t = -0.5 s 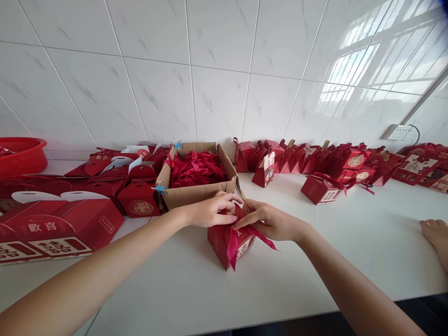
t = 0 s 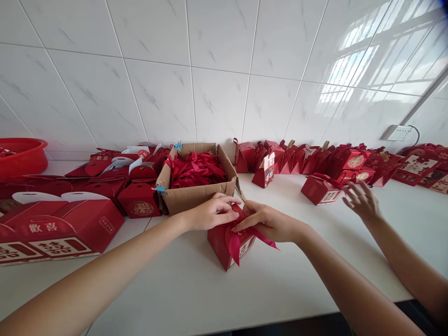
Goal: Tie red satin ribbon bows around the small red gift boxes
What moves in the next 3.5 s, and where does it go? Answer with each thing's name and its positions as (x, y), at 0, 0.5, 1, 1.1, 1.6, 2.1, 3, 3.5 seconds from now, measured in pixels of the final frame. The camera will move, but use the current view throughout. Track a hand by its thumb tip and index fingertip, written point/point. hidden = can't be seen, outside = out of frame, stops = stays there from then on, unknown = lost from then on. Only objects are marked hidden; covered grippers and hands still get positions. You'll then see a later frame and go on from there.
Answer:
left hand: (239, 216)/(235, 226) (240, 215)/(225, 220) (240, 215)/(224, 219) (239, 216)/(222, 219) (242, 215)/(226, 218) (242, 218)/(223, 220) (242, 215)/(224, 222) (240, 221)/(222, 225)
right hand: (250, 223)/(232, 234) (252, 225)/(232, 234) (251, 226)/(232, 234) (250, 226)/(232, 235) (248, 222)/(243, 226) (236, 209)/(244, 208) (239, 212)/(245, 206) (236, 207)/(246, 207)

